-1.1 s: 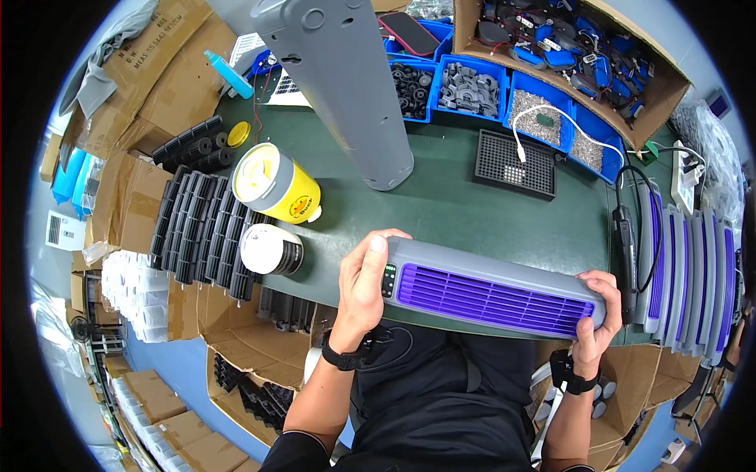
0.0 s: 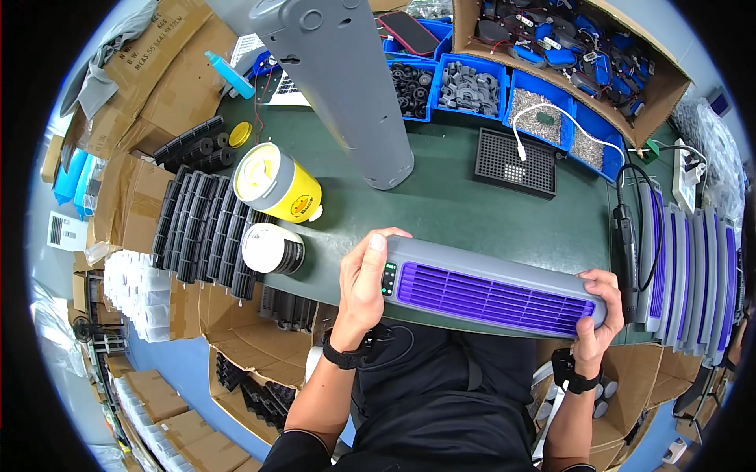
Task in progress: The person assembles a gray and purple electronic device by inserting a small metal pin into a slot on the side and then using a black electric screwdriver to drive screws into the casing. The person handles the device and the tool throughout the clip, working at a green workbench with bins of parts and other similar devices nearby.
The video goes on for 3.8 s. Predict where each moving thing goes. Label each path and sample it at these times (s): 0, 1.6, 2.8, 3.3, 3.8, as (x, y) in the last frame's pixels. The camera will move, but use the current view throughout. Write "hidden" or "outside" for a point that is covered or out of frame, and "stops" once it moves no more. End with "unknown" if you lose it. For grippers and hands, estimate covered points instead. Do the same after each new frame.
gray and purple tower fan: (494, 291) (495, 292) (666, 433) (618, 375) hidden

